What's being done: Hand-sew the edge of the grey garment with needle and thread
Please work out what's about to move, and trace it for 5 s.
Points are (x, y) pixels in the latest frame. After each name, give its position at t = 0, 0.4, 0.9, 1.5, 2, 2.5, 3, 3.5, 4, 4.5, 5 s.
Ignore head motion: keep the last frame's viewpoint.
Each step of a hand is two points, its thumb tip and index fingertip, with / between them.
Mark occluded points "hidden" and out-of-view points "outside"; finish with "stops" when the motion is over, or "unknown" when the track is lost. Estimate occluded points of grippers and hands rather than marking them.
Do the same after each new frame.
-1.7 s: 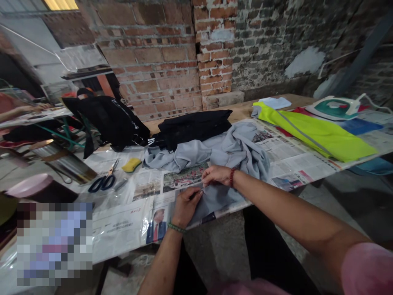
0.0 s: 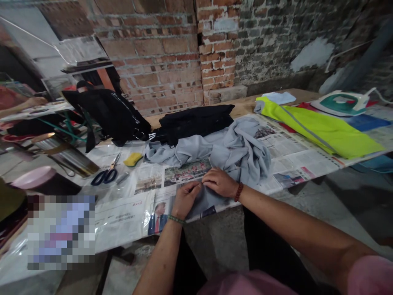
grey garment: (226, 157) (225, 157) (226, 168) (225, 158) (226, 158) (226, 157) (226, 157) (226, 157) (225, 155) stops
sewing needle with thread: (202, 182) (203, 175) (212, 138) (224, 127) (204, 184) (205, 191) (204, 188) (204, 189) (200, 179) (200, 186) (201, 187)
left hand: (201, 186)/(203, 187) (203, 186)/(205, 189) (202, 187)/(205, 189) (202, 188)/(204, 188) (195, 193)/(197, 190) (194, 192)/(197, 192) (199, 194)/(201, 194) (203, 194)/(207, 192) (202, 193)/(205, 192) stops
right hand: (203, 184)/(202, 185) (204, 176)/(203, 178) (212, 139)/(213, 141) (224, 128)/(225, 131) (207, 186)/(204, 187) (207, 195)/(206, 196) (208, 193)/(206, 193) (209, 191)/(205, 189) (202, 180)/(201, 183) (203, 187)/(199, 187) (204, 188)/(202, 190)

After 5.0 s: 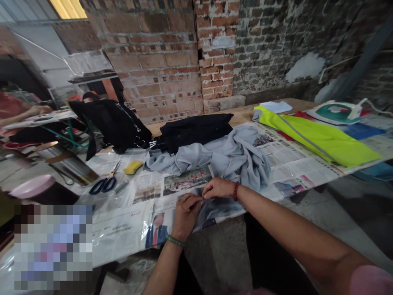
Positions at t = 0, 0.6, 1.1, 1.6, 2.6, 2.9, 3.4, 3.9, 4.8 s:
grey garment: (225, 162) (226, 163) (229, 150) (225, 167) (227, 163) stops
sewing needle with thread: (203, 197) (204, 179) (204, 152) (214, 133) (199, 180) (197, 193) (197, 198) (192, 188) (195, 196)
left hand: (202, 202)/(205, 203) (199, 200)/(201, 202) (198, 201)/(200, 203) (199, 201)/(199, 199) (194, 206)/(197, 204) (193, 206)/(196, 205) (194, 205)/(196, 205) (194, 206)/(198, 205) (192, 203)/(195, 205)
right hand: (205, 198)/(203, 199) (204, 179)/(205, 181) (207, 152)/(206, 152) (217, 134)/(215, 134) (204, 182)/(199, 184) (202, 193)/(199, 197) (202, 196)/(197, 201) (191, 193)/(191, 189) (200, 201)/(194, 198)

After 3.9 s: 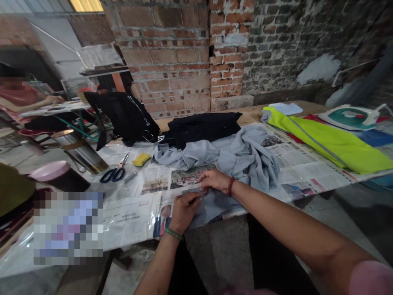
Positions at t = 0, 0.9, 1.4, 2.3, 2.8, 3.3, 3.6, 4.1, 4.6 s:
sewing needle with thread: (200, 182) (202, 189) (206, 187) (244, 163) (250, 170) (204, 208) (204, 205) (202, 204) (202, 199)
right hand: (199, 186)/(199, 183) (207, 195)/(202, 192) (206, 188)/(207, 190) (245, 164)/(244, 165) (252, 173)/(249, 174) (206, 208)/(205, 213) (207, 205)/(206, 211) (204, 207)/(202, 210) (202, 202)/(200, 204)

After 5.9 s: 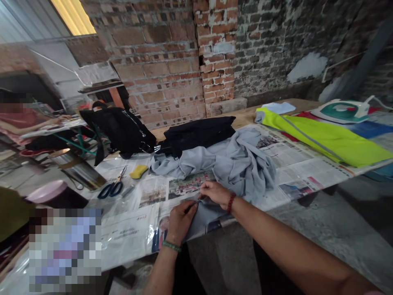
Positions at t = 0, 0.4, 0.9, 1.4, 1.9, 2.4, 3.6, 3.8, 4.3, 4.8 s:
sewing needle with thread: (200, 192) (208, 176) (218, 158) (207, 178) (229, 176) (228, 178) (211, 196) (211, 199) (211, 199) (210, 190)
left hand: (195, 206)/(197, 204) (195, 207)/(197, 210) (196, 207)/(197, 210) (197, 209)/(198, 210) (193, 203)/(197, 204) (204, 212)/(203, 198) (208, 207)/(211, 206) stops
right hand: (200, 192)/(200, 194) (206, 175)/(207, 178) (219, 159)/(220, 158) (210, 180)/(208, 181) (231, 178)/(227, 176) (230, 180)/(226, 179) (215, 195)/(211, 200) (217, 197)/(212, 202) (216, 197)/(212, 202) (214, 195)/(209, 194)

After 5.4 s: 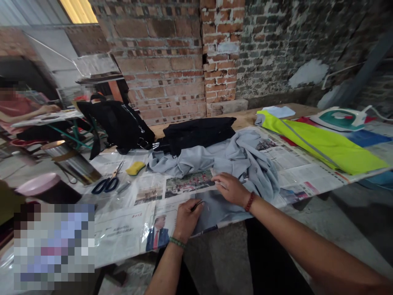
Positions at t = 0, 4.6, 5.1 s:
grey garment: (230, 166) (237, 160) (237, 160)
right hand: (216, 189)/(210, 185) (160, 250)/(170, 250) (217, 177)/(213, 179)

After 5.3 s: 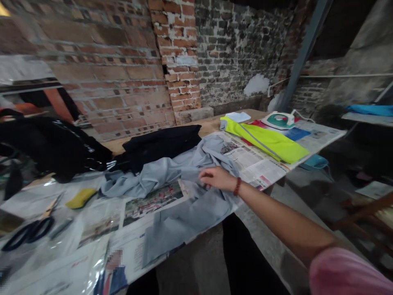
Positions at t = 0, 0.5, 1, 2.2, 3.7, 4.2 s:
grey garment: (192, 174) (192, 174) (190, 182) (191, 179) (190, 182) (190, 184)
sewing needle with thread: hidden hidden (171, 225) (169, 191) (200, 207) (174, 262)
right hand: (200, 182)/(197, 183) (180, 222)/(175, 221) (172, 226)/(170, 229) (170, 193)/(171, 193) (203, 211)/(202, 212) (176, 259)/(177, 262)

